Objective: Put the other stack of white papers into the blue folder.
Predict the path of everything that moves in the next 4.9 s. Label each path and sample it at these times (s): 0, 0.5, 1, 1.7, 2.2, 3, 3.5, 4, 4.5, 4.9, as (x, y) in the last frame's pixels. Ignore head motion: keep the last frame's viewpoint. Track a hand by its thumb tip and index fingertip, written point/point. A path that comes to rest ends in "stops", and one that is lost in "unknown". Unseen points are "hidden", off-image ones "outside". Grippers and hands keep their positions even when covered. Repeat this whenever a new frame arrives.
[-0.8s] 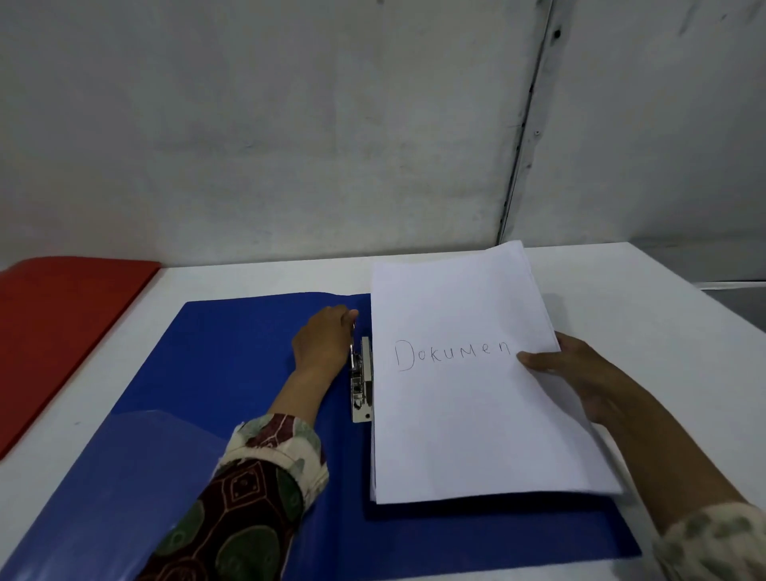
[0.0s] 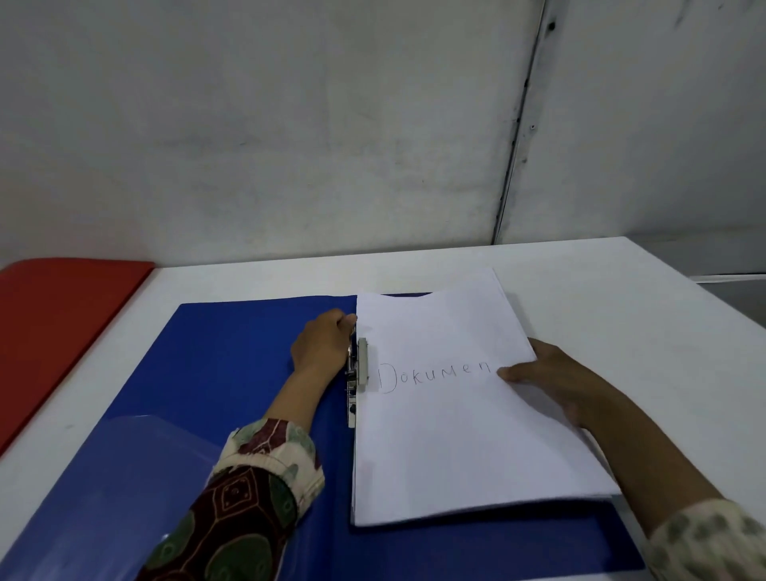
stack of white papers labeled Dokumen: (452, 401) (454, 414) (453, 424) (449, 425) (446, 423) (468, 462) stops
blue folder: (332, 431) (332, 431) (332, 431) (332, 431) (332, 431) (332, 431) (332, 431) (332, 431) (307, 466) (322, 452)
left hand: (347, 310)/(342, 336) (354, 312)/(356, 334) (348, 358)/(346, 378) (347, 386)/(337, 401) (354, 400)/(334, 415) (357, 410)/(336, 426) (268, 481)/(268, 464) (176, 526)/(127, 488) (108, 521)/outside (209, 458)/(133, 398)
right hand: (498, 374)/(490, 350) (489, 361)/(500, 344) (521, 371)/(527, 361) (520, 367)/(520, 357) (514, 370)/(520, 359) (511, 407)/(495, 393) outside/(345, 469) outside/(245, 486) (297, 559)/(296, 519) (364, 452)/(371, 397)

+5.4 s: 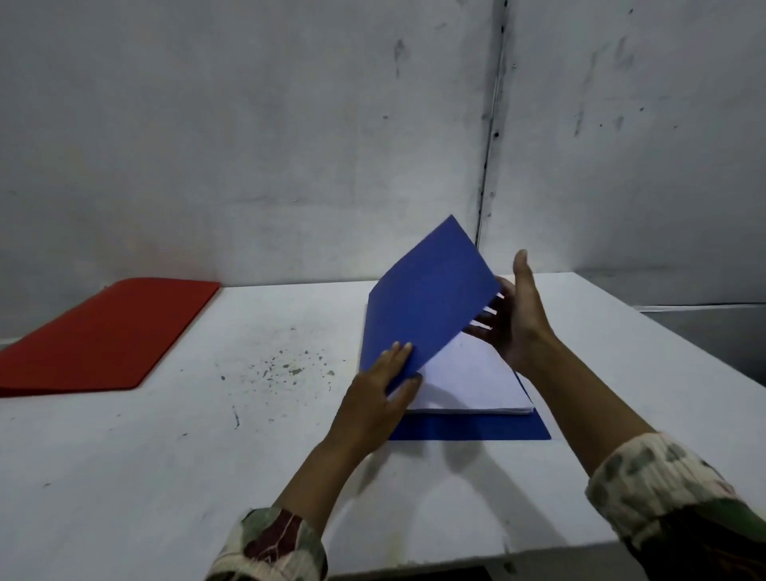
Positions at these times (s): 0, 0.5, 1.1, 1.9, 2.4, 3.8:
blue folder: (429, 317) (452, 357) (443, 367) (365, 353) (252, 328) (128, 323)
left hand: (417, 373)/(410, 337) (391, 376)/(381, 400) (393, 371)/(376, 358) (307, 362)/(291, 347) (182, 327)/(174, 340) (91, 334)/(93, 326)
right hand: (514, 250)/(467, 273) (523, 369)/(526, 363) (501, 377)/(522, 373) (420, 361)/(424, 363) (305, 325)/(310, 322) (193, 322)/(221, 316)

